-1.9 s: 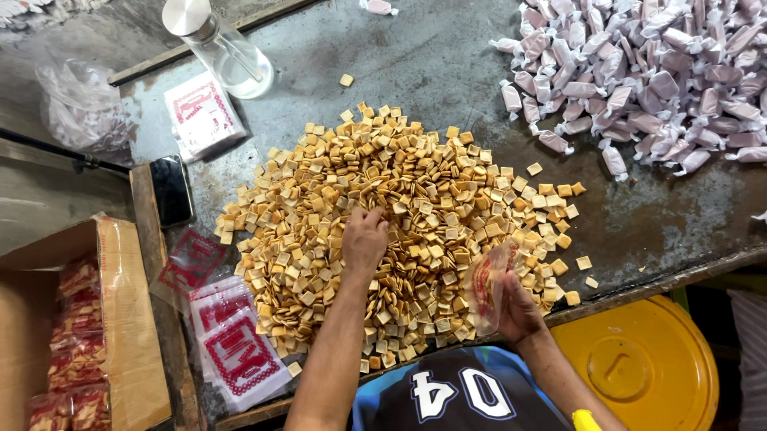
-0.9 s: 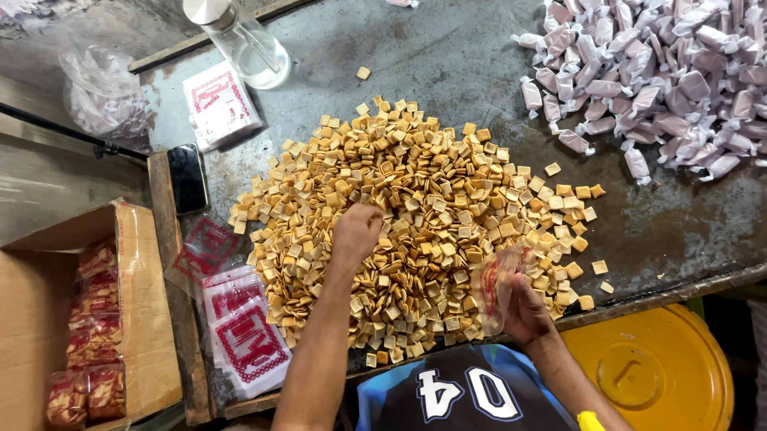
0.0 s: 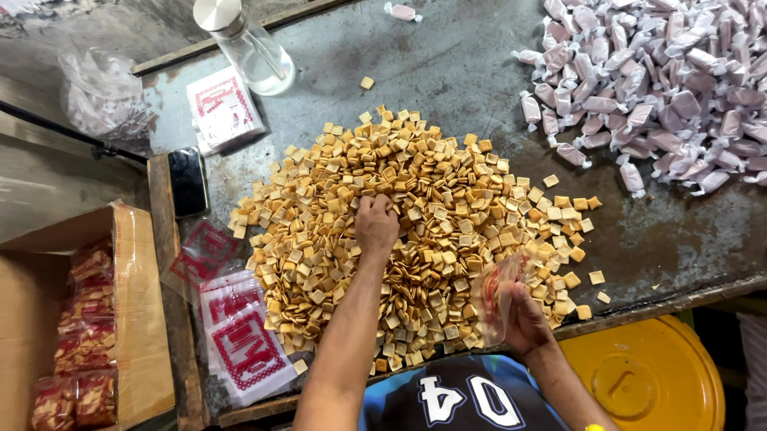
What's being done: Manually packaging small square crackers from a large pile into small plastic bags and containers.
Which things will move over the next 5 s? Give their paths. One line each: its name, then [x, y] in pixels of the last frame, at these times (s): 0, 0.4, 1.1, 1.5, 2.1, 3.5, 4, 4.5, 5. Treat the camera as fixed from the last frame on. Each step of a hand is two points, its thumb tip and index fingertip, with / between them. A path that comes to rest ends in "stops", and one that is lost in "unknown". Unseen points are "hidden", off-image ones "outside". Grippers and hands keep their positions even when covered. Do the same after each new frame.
clear plastic bag with red print: [499, 297] [494, 297] [497, 299] [501, 298] [507, 298] [511, 293] [501, 278] [500, 276] [471, 283]
handful of square crackers: hidden hidden hidden [368, 210] [392, 195] [400, 204] hidden hidden hidden
left hand: [389, 210]/[387, 205] [382, 194]/[378, 189] [405, 193]/[403, 178] [365, 188]/[373, 194] [402, 195]/[400, 198] [404, 197]/[404, 190] [470, 293]/[477, 286] [483, 284]/[494, 273] [453, 312]/[473, 252]
right hand: [517, 274]/[500, 282] [516, 281]/[498, 287] [514, 288]/[492, 275] [516, 286]/[496, 273] [522, 289]/[501, 276] [531, 268]/[520, 280] [516, 283]/[505, 283] [515, 289]/[502, 267] [502, 286]/[470, 260]

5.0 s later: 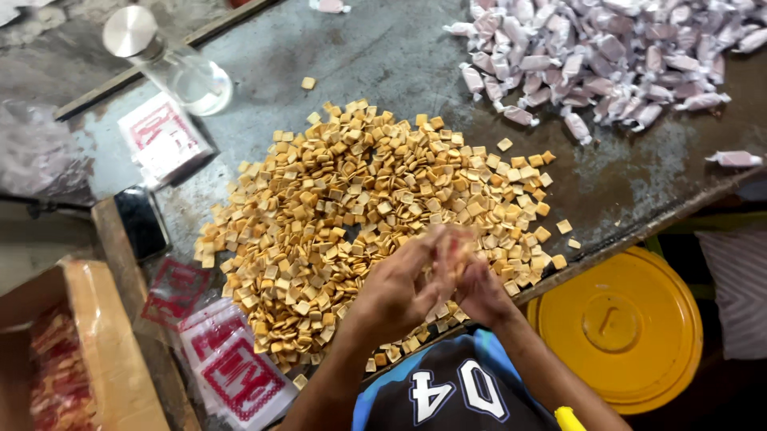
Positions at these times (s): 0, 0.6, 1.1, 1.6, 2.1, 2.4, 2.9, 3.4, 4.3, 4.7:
clear plastic bag with red print: [452, 257] [499, 236] [522, 238] [499, 257] [518, 258] [517, 250] [515, 240] [515, 238] [522, 235] [517, 225]
handful of square crackers: hidden hidden hidden hidden hidden hidden [364, 160] [373, 155] [387, 133] [404, 145]
left hand: [440, 287]/[446, 226] [394, 172]/[399, 154] [412, 185]/[405, 166] [371, 202]/[374, 189] [351, 174]/[349, 166] [358, 180]/[353, 177] [371, 158]/[365, 161] [386, 155]/[372, 152] [391, 119]/[390, 117] [419, 147]/[407, 144]
right hand: [482, 254]/[447, 237] [508, 218]/[473, 224] [538, 223]/[508, 230] [514, 241]/[488, 252] [535, 250]/[506, 257] [533, 239]/[507, 248] [529, 224]/[505, 233] [532, 222]/[513, 234] [539, 222]/[513, 232] [538, 207]/[514, 202]

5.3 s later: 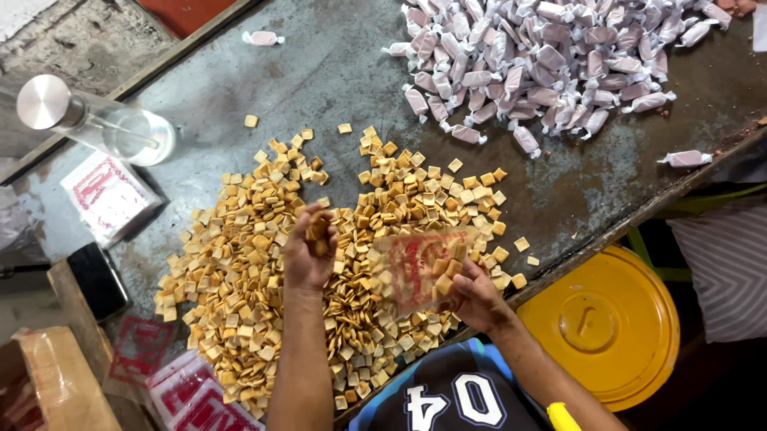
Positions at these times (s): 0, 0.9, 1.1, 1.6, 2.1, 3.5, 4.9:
clear plastic bag with red print: [424, 268] [395, 283] [377, 300] [354, 314] [352, 316] [369, 300] [490, 267]
left hand: [305, 218]/[317, 207] [311, 319]/[320, 302] [332, 331]/[340, 317] [324, 340]/[329, 319] [327, 334]/[332, 313] [343, 321]/[347, 302] [378, 190]/[372, 188]
right hand: [454, 280]/[442, 251] [438, 277]/[405, 276] [424, 281]/[392, 278] [384, 324]/[381, 298] [382, 342]/[377, 308] [410, 296]/[392, 287] [538, 231]/[484, 256]

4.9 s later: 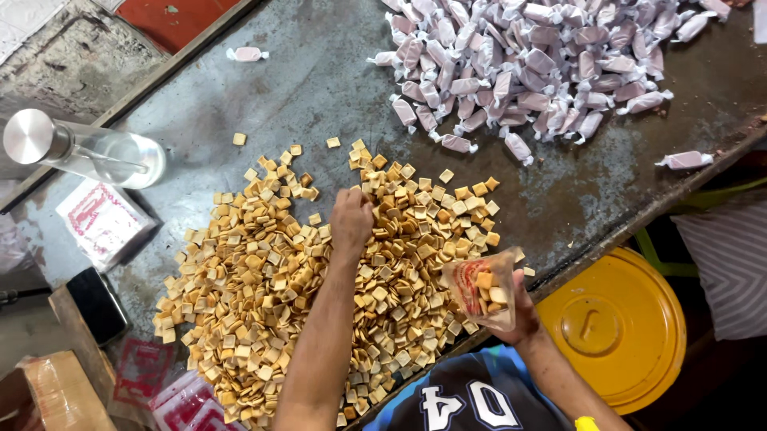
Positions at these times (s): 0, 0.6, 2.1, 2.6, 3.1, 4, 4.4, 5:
clear plastic bag with red print: [484, 290] [479, 265] [468, 267] [462, 274] [467, 275] [463, 288] [414, 290] [355, 353]
handful of square crackers: hidden hidden [336, 211] [317, 221] [334, 220] [313, 248] [313, 285] hidden
left hand: [373, 204]/[367, 202] [380, 182]/[376, 175] [348, 210]/[338, 207] [304, 202]/[318, 205] [337, 215]/[337, 215] [314, 240]/[311, 235] [316, 290]/[318, 273] [306, 376]/[321, 357]
right hand: [532, 252]/[478, 279] [513, 228]/[465, 249] [496, 223]/[452, 256] [490, 230]/[443, 249] [495, 234]/[452, 252] [498, 255]/[453, 285] [441, 312]/[425, 289] [376, 355]/[375, 341]

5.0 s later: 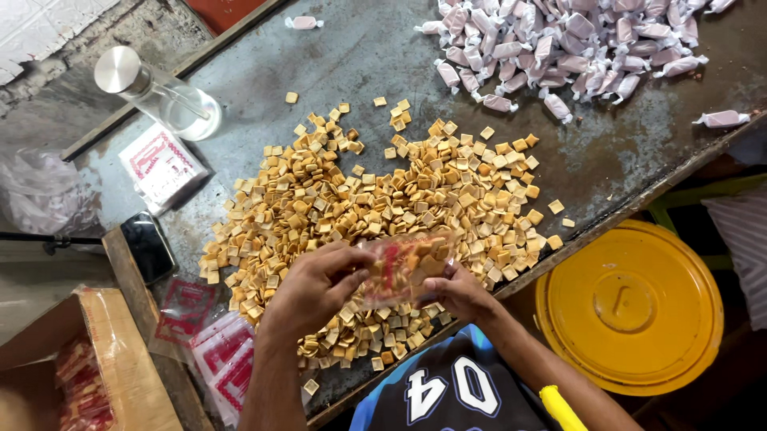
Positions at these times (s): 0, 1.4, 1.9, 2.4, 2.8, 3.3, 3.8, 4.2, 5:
clear plastic bag with red print: [405, 268] [495, 220] [545, 181] [528, 185] [515, 187] [517, 187] [511, 190] [513, 186] [474, 216]
right hand: [422, 279]/[420, 268] [536, 215]/[491, 213] [576, 172]/[535, 163] [566, 181]/[522, 173] [554, 177]/[509, 177] [557, 177]/[512, 185] [544, 184]/[499, 185] [537, 191]/[497, 190] [504, 235]/[461, 223]

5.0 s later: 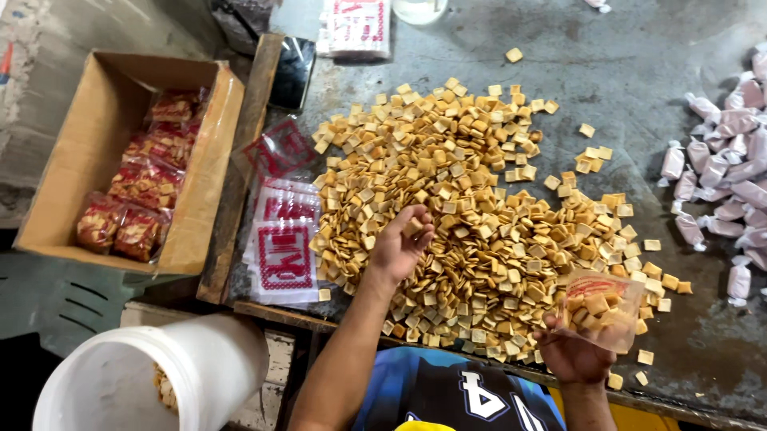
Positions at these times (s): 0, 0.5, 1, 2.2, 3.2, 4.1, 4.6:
clear plastic bag with red print: [597, 310] [554, 312] [594, 338] [590, 353] [534, 335] [524, 323] [524, 325]
handful of square crackers: [413, 226] [371, 240] hidden hidden hidden [390, 170] [388, 193]
left hand: [410, 208]/[423, 211] [361, 223]/[382, 219] [415, 169]/[412, 161] [408, 180]/[406, 178] [409, 145]/[404, 147] [380, 152]/[397, 156] [378, 172]/[398, 179]
right hand: [612, 352]/[574, 302] [574, 326]/[535, 303] [615, 354]/[578, 322] [609, 383]/[582, 342] [562, 359]/[530, 316] [555, 349]/[522, 303] [556, 350]/[525, 311]

